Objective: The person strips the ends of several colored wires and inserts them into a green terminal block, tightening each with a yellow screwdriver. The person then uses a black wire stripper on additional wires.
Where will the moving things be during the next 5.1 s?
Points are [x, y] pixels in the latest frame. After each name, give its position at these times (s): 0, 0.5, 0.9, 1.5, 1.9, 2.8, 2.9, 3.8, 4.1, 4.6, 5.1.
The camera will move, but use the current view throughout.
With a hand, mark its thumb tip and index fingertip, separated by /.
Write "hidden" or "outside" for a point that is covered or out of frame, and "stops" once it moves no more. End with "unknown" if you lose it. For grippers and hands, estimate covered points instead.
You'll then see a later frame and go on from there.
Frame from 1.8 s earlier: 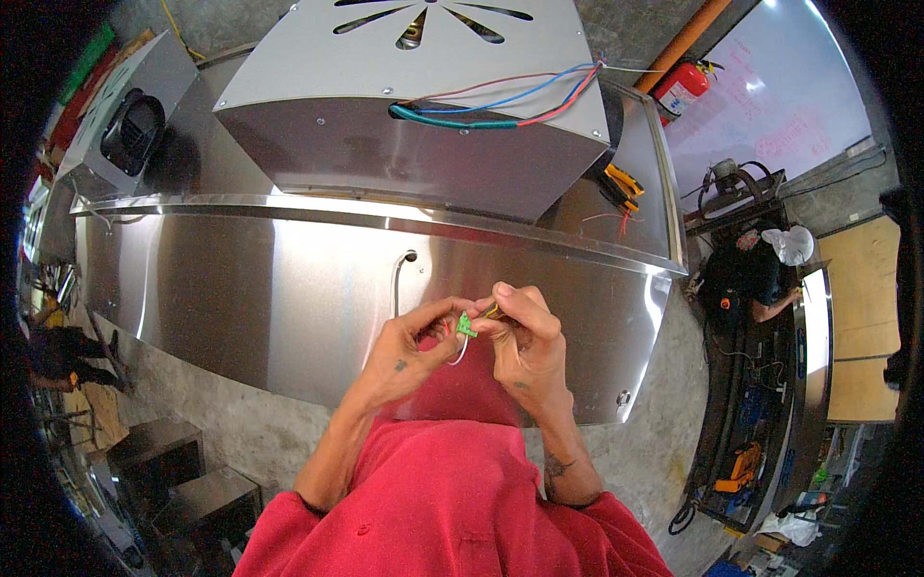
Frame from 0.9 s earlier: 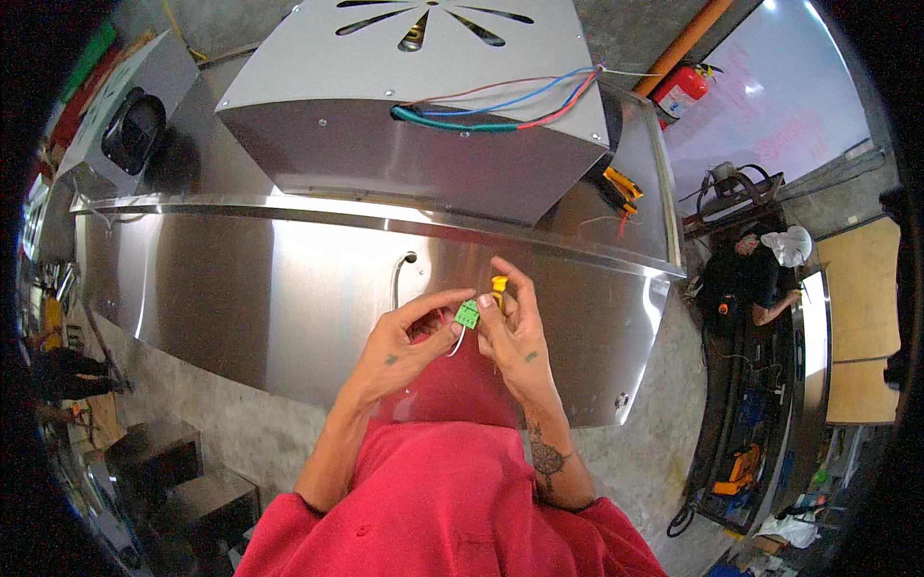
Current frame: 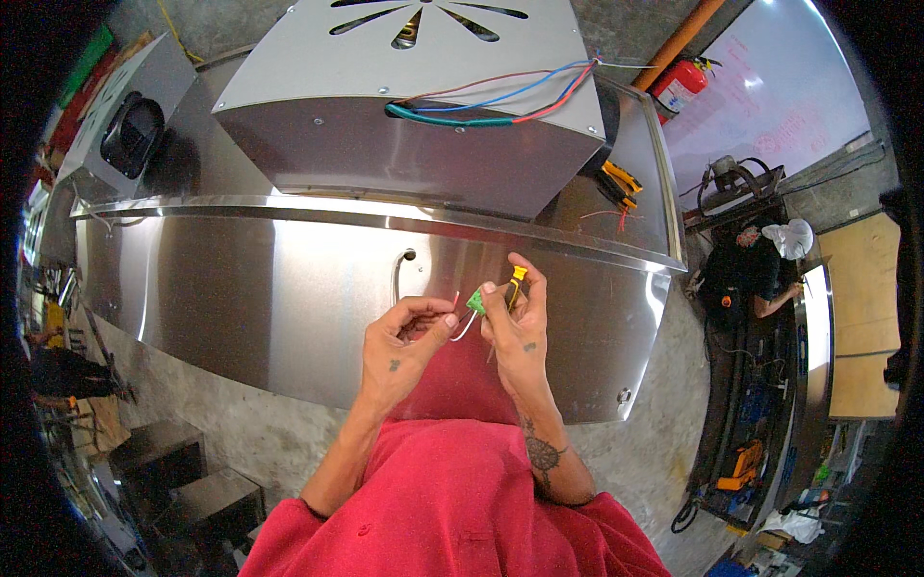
yellow screwdriver: [511, 294] [512, 294] [512, 293] [515, 294] [513, 293] [544, 274] [547, 280] [497, 299] stops
left hand: [451, 321]/[444, 308] [451, 324]/[449, 315] [450, 321]/[448, 310] [453, 322]/[450, 312] [458, 320]/[454, 311] [460, 327]/[458, 291] [460, 326]/[457, 290] [466, 333]/[468, 300] stops
right hand: [488, 287]/[511, 258] [488, 287]/[508, 259] [488, 287]/[509, 258] [487, 288]/[515, 259] [484, 289]/[514, 257] [546, 277]/[572, 233] [541, 285]/[585, 244] [488, 310]/[506, 278] [487, 311]/[510, 275] [481, 314]/[496, 269] [483, 321]/[491, 276]

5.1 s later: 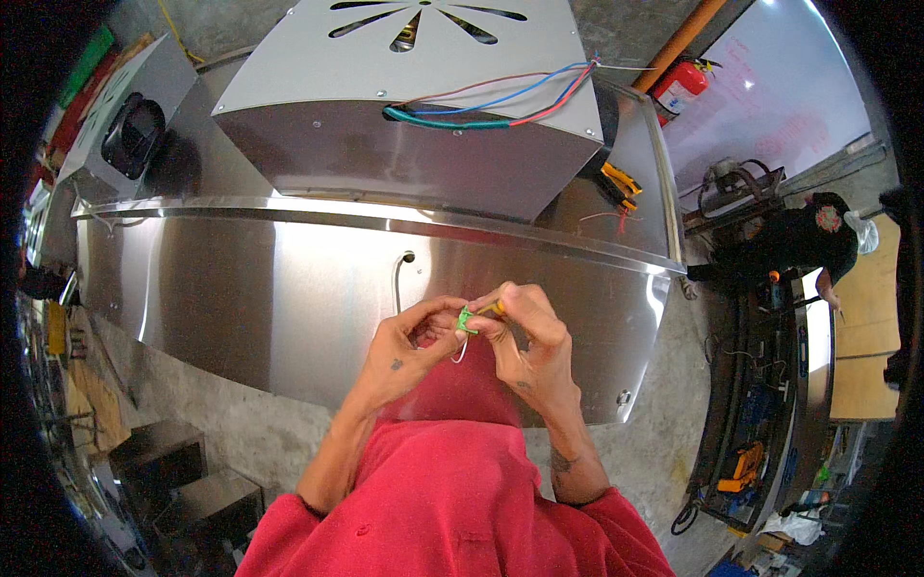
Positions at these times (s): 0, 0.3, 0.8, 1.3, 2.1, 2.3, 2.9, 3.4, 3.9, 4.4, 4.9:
green terminal block: [465, 320] [467, 325] [464, 318] [473, 322] [476, 332] [483, 338] [479, 327] [477, 321] [476, 309] stops
yellow screwdriver: [491, 307] [493, 309] [491, 307] [497, 308] [500, 319] [505, 303] [518, 313] [517, 309] [505, 292] [517, 294] [516, 293]
left hand: [461, 334]/[461, 305] [465, 337]/[464, 304] [464, 341]/[468, 307] [468, 339]/[471, 306] [470, 342]/[474, 308] [479, 351]/[480, 318] [474, 342]/[478, 310] [472, 340]/[472, 307] [467, 328]/[469, 292] [467, 335]/[465, 298] [470, 336]/[463, 297]
right hand: [481, 324]/[489, 280] [479, 323]/[492, 274] [484, 321]/[496, 281] [491, 318]/[502, 280] [492, 328]/[491, 292] [496, 321]/[505, 281] [505, 321]/[522, 289] [496, 319]/[527, 288] [496, 296]/[518, 255] [489, 295]/[517, 258] [489, 295]/[511, 263]

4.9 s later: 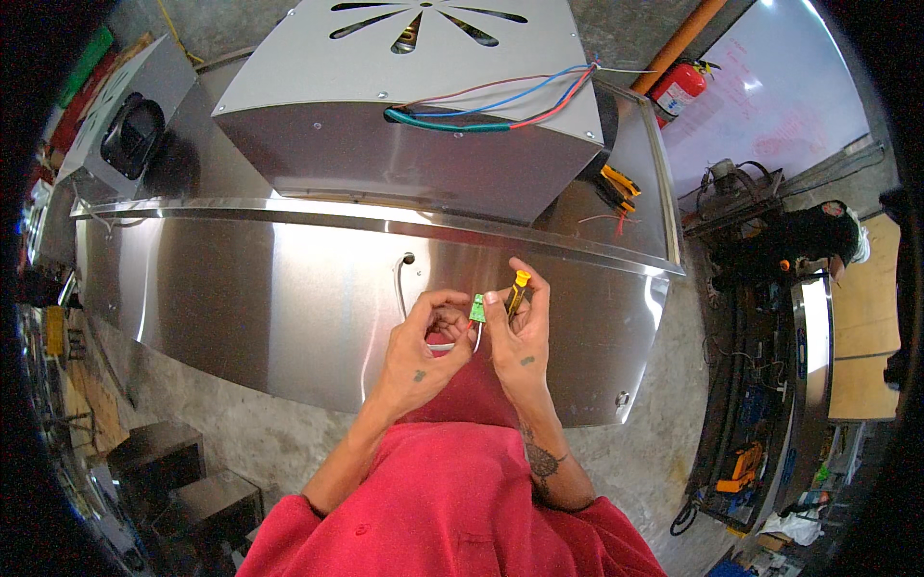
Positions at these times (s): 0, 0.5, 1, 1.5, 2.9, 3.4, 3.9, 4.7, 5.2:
green terminal block: [478, 307] [463, 309] [481, 296] [485, 304] [488, 325] stops
yellow screwdriver: [515, 294] [491, 305] [577, 232] [560, 214] [576, 224] stops
bundle of colored wires: [507, 117] [507, 117] [507, 117] [507, 117] [494, 252] [478, 246] [506, 268] [512, 260] [517, 268]
gray cable with red and white leads: [403, 310] [401, 298] [396, 316] [399, 317] [411, 340] stops
left hand: [469, 337]/[462, 298] [468, 331]/[460, 296] [480, 313]/[471, 289] [485, 312]/[471, 280] [461, 315]/[450, 286] [529, 368]/[529, 354] [549, 361]/[557, 356] [562, 339]/[563, 337] [562, 335]/[572, 339]
right hand: [488, 296]/[510, 265] [476, 302]/[478, 294] [578, 250]/[586, 228] [565, 225]/[575, 205] [548, 360]/[539, 350] [530, 372]/[506, 372] [544, 361]/[524, 351] [561, 365]/[546, 376] [564, 368]/[551, 369]

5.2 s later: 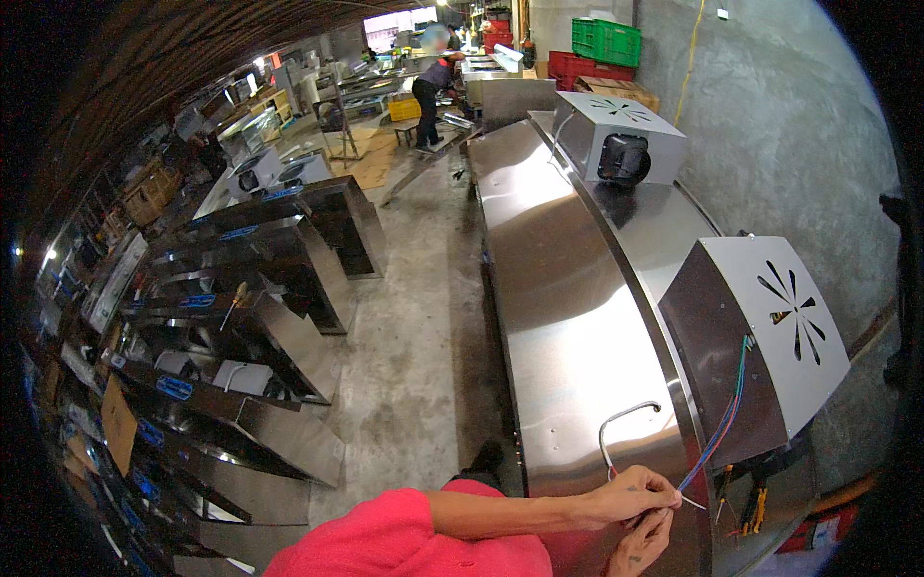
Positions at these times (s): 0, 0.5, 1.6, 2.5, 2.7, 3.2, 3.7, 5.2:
bundle of colored wires: [726, 421] [729, 424] [690, 418] [686, 412] [688, 406] [680, 399] [681, 399] [692, 401]
left hand: [679, 495]/[672, 509] [687, 493]/[677, 504] [678, 455]/[677, 462] [688, 480]/[697, 475] [695, 475]/[701, 469] [698, 461]/[701, 456] [697, 464]/[703, 459] [703, 461]/[708, 453]
right hand: [662, 506]/[646, 510] [669, 504]/[645, 519] [625, 502]/[612, 507] [695, 501]/[699, 491] [706, 492]/[709, 481] [705, 488]/[703, 478] [712, 484]/[708, 475] [711, 477]/[715, 476]

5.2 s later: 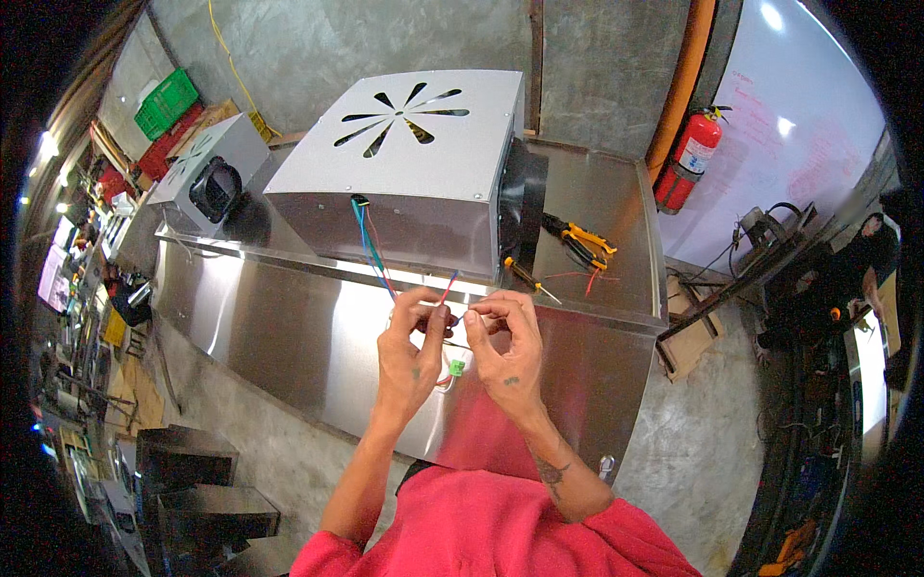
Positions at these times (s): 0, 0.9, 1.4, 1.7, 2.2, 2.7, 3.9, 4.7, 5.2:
black and yellow wire stripper: [580, 241] [577, 234] [609, 217] [538, 321] [480, 358] [474, 359] [472, 361] [489, 352] [487, 348]
bundle of colored wires: [390, 288] [419, 290] [397, 298] [391, 303] [389, 303] [390, 306] [393, 305] [395, 287] [396, 288]
left hand: [448, 316]/[446, 303] [445, 318]/[451, 310] [443, 327]/[445, 314] [448, 337]/[444, 329] [451, 343]/[451, 334] [454, 347]/[454, 337] [451, 352]/[448, 341] [462, 348]/[452, 332] [460, 352]/[451, 330]
right hand: [469, 317]/[476, 308] [581, 233]/[591, 224] [599, 223]/[614, 218] [525, 327]/[525, 330] [472, 373]/[465, 371] [464, 377]/[473, 388] [462, 375]/[473, 379] [476, 361]/[489, 354] [476, 357]/[489, 352]

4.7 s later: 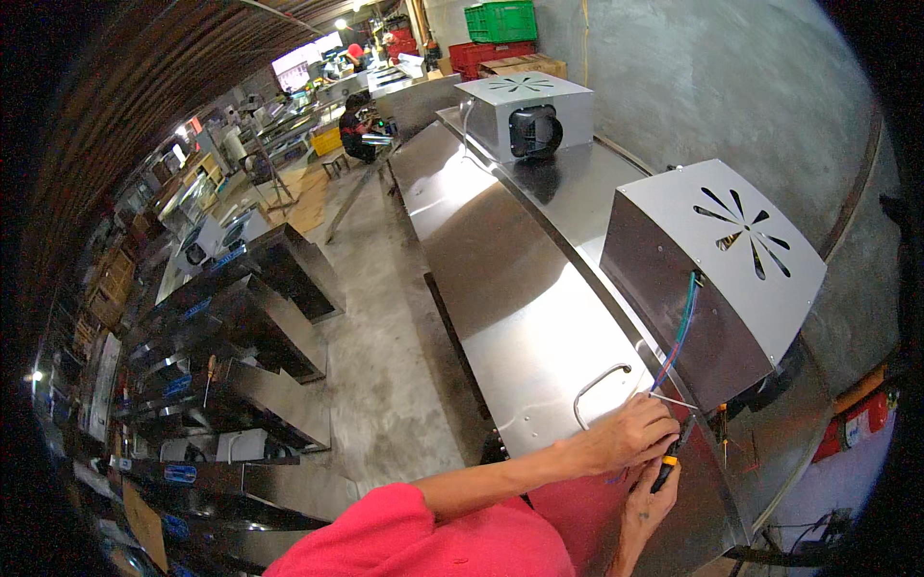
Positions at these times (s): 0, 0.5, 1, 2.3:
black and yellow wire stripper: [670, 459] [672, 455] [677, 455] [670, 438]
left hand: [668, 445]/[675, 430] [664, 446]/[675, 427] [678, 438]/[673, 431] [667, 438]/[637, 421]

